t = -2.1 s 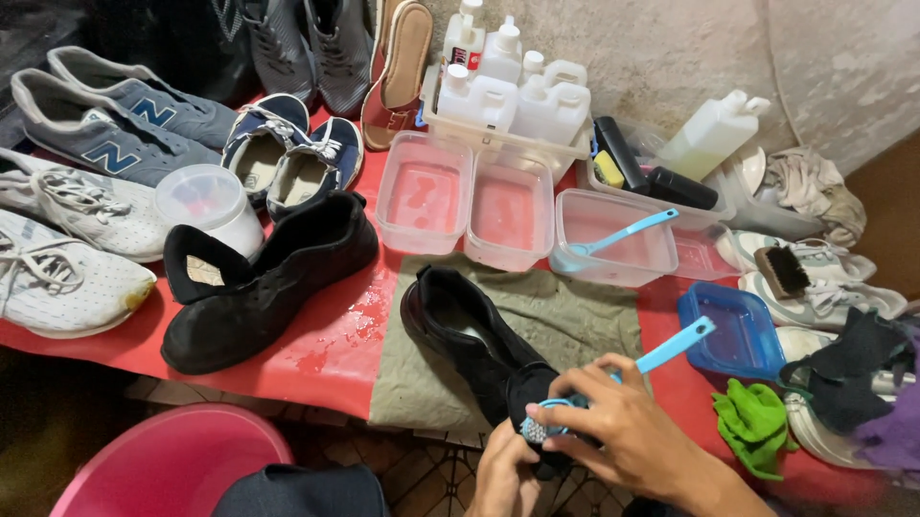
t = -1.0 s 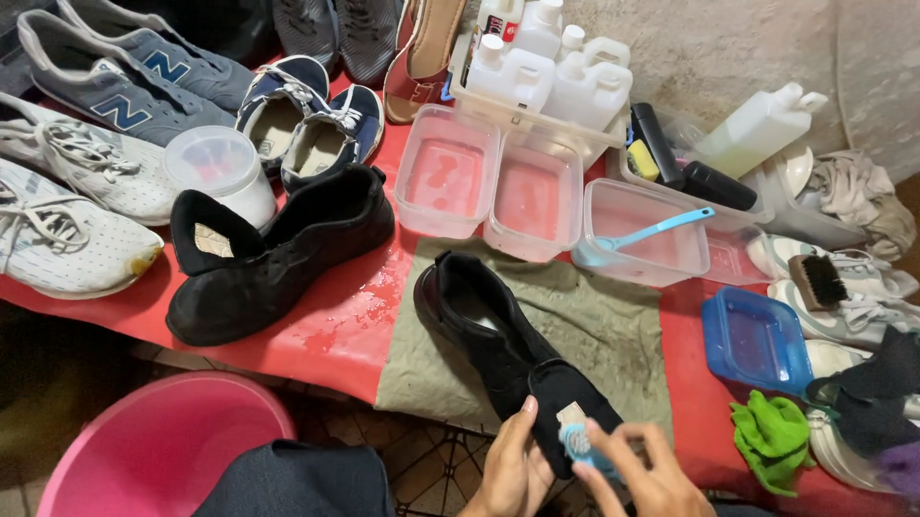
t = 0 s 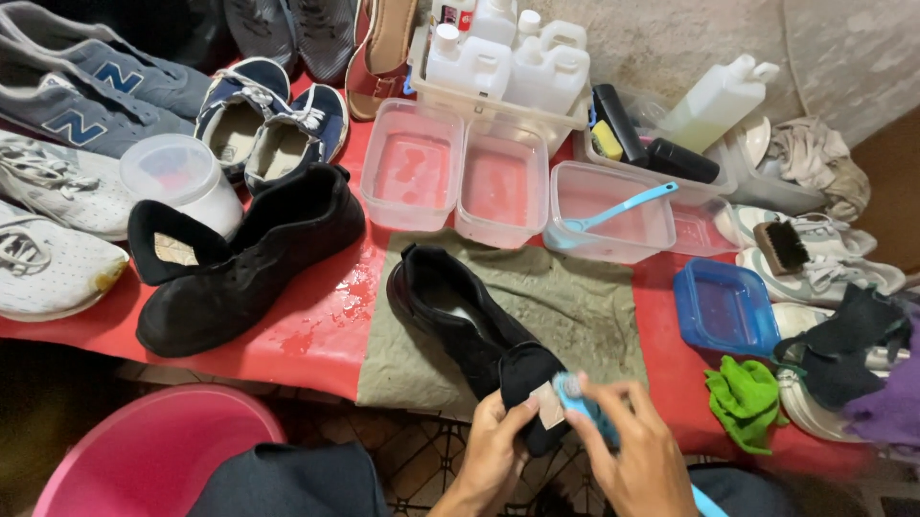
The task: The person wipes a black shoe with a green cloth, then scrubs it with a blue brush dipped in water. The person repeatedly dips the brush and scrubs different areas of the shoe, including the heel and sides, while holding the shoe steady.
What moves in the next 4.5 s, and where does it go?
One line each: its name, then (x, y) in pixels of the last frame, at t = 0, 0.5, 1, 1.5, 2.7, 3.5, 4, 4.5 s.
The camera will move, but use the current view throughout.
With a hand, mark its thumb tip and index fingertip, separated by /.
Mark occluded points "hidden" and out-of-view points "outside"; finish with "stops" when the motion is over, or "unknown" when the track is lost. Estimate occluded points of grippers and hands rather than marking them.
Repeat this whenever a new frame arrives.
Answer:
blue long-handled brush: (632, 449) (663, 466) (664, 338) (672, 358) (607, 161) (653, 229) (658, 262) (515, 187)
left hand: (537, 394)/(549, 389) (528, 394)/(537, 392) (537, 396)/(539, 387) (516, 386)/(515, 383) (530, 378)/(534, 372) (508, 367)/(524, 370) (532, 386)/(538, 371) (499, 367)/(543, 365)
right hand: (574, 418)/(580, 385) (603, 427)/(609, 403) (640, 304)/(649, 290) (662, 338)/(663, 301) (591, 169)/(584, 152) (647, 228)/(620, 218) (660, 270)/(637, 233) (515, 192)/(502, 180)

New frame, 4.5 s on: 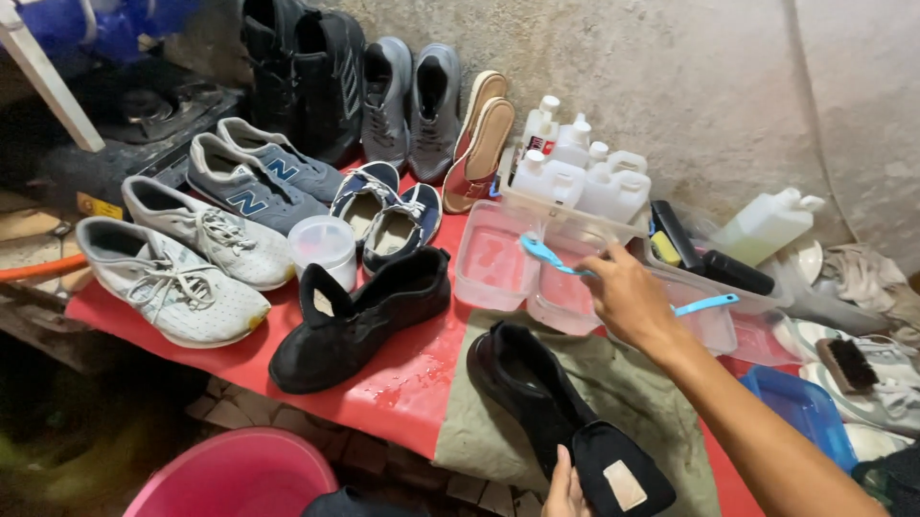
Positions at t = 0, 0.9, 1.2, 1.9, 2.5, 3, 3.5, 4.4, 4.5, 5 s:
blue long-handled brush: (589, 277) (640, 476) outside outside outside (661, 419) (547, 295) (648, 488) (662, 516) (651, 505)
left hand: (561, 444)/(603, 450) (559, 434)/(623, 425) (562, 433)/(633, 425) (557, 433)/(632, 434) (572, 435)/(626, 425) (566, 433)/(626, 424) (568, 434)/(637, 425) stops
right hand: (590, 281)/(577, 270) (664, 508)/(628, 448) unknown

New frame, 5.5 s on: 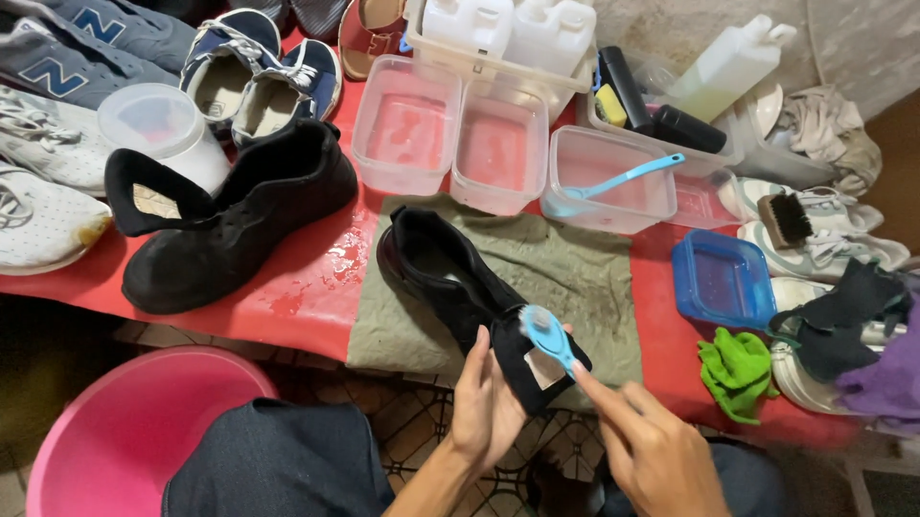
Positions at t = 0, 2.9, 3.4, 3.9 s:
blue long-handled brush: (589, 388) hidden hidden (615, 474)

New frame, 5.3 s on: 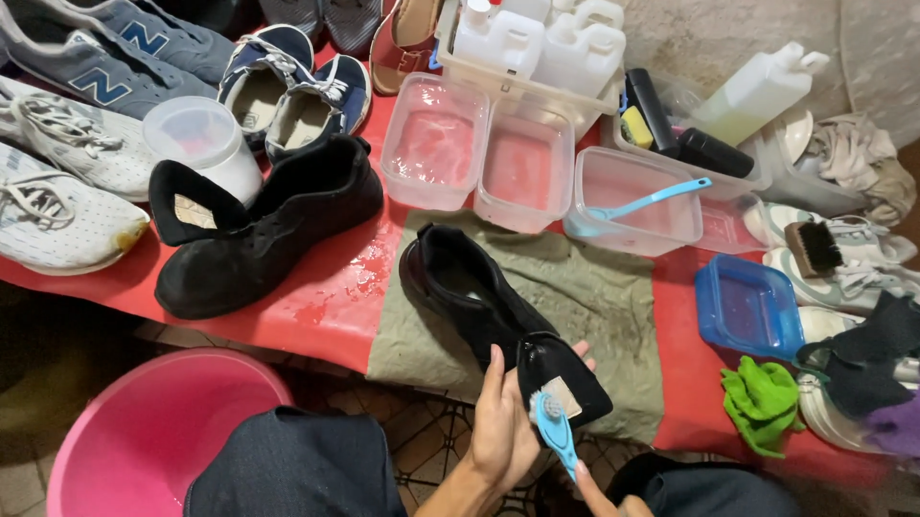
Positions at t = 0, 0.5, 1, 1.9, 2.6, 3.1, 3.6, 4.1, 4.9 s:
black shoe: (497, 319) (500, 327) (498, 331) (498, 328) (502, 338) (494, 330) (476, 323) (523, 335) (533, 340)
blue long-handled brush: hidden (598, 506) (610, 504) (630, 502) (640, 353) (646, 361) (649, 370) stops
left hand: (495, 347)/(573, 342) (496, 351)/(568, 343) (521, 357)/(575, 349) (530, 370)/(570, 353) (599, 463)/(605, 464) (503, 389)/(489, 389) (488, 401)/(472, 382) (538, 350)/(530, 317) (554, 358)/(544, 340)

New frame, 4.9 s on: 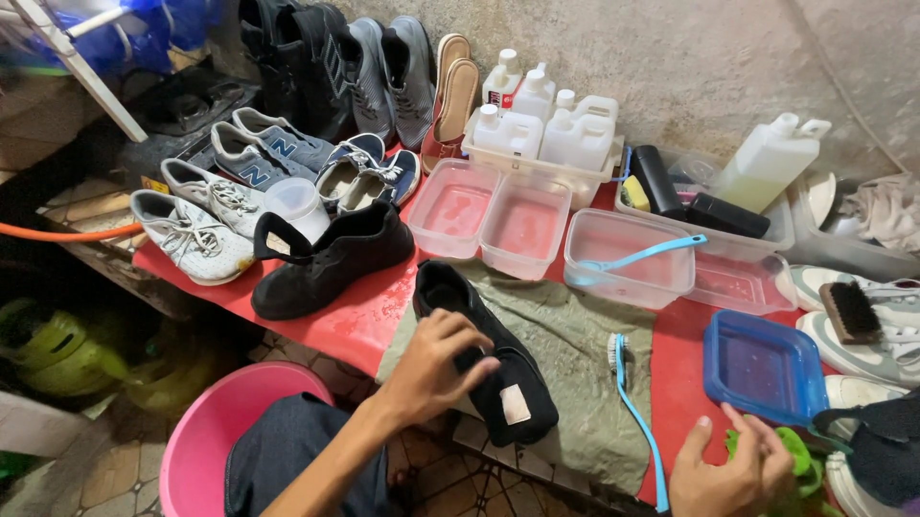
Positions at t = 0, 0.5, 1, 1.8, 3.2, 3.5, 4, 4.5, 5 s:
black shoe: (484, 350) (486, 352) (510, 318) (543, 335) (544, 354) (542, 340) (522, 332) (502, 336) (497, 340)
blue long-handled brush: (637, 418) (637, 418) (642, 421) (664, 404) (654, 401) (668, 371) (670, 377) (500, 226) (487, 218)
left hand: (493, 363)/(488, 348) (439, 350)/(453, 342) (477, 331)/(485, 326) (532, 357)/(532, 373) (547, 374)/(548, 304) (554, 344)/(535, 288) (520, 373)/(523, 301) (510, 377)/(499, 325) (516, 383)/(504, 315)
right hand: (712, 420)/(731, 408) (579, 425)/(587, 406) (633, 422)/(648, 411) (662, 413)/(663, 396) (639, 392)/(649, 389) (646, 364)/(659, 366) (649, 381)/(671, 368) (502, 231)/(503, 227) (483, 214)/(481, 216)

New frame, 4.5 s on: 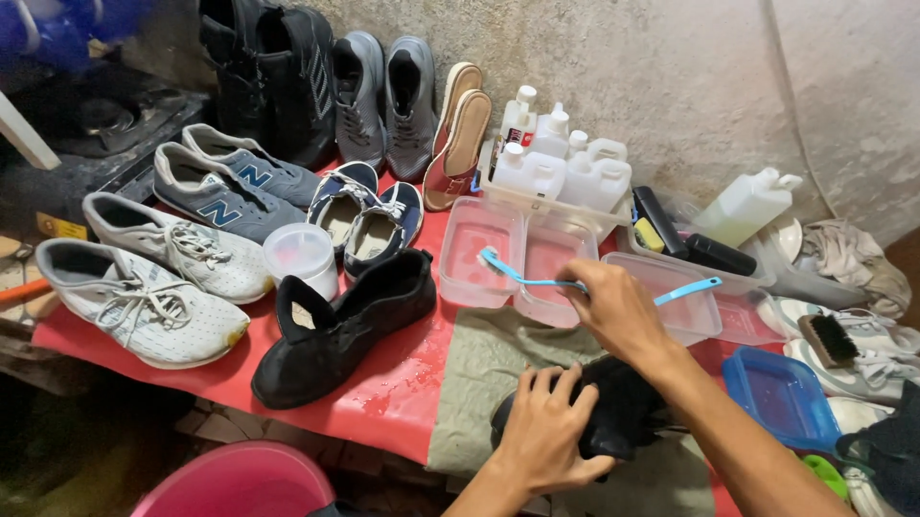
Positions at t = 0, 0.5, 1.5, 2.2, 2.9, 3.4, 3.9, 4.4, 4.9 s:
black shoe: (589, 411) (586, 416) (592, 405) (600, 404) (597, 396) (603, 391) (614, 392) (607, 397) (604, 410)
blue long-handled brush: (561, 284) (535, 272) (729, 482) (647, 505) (672, 485) (675, 513) outside (643, 497) outside
left hand: (614, 460)/(587, 399) (629, 469)/(590, 388) (619, 435)/(591, 359) (621, 444)/(601, 370) (602, 403)/(587, 353) (602, 399)/(595, 358) (608, 414)/(602, 367) (617, 437)/(604, 373) (622, 451)/(608, 383)
right hand: (565, 290)/(563, 285) (531, 268)/(526, 270) (758, 513)/(738, 476) outside/(631, 480) outside/(676, 480) outside/(685, 511) outside outside/(634, 473) outside

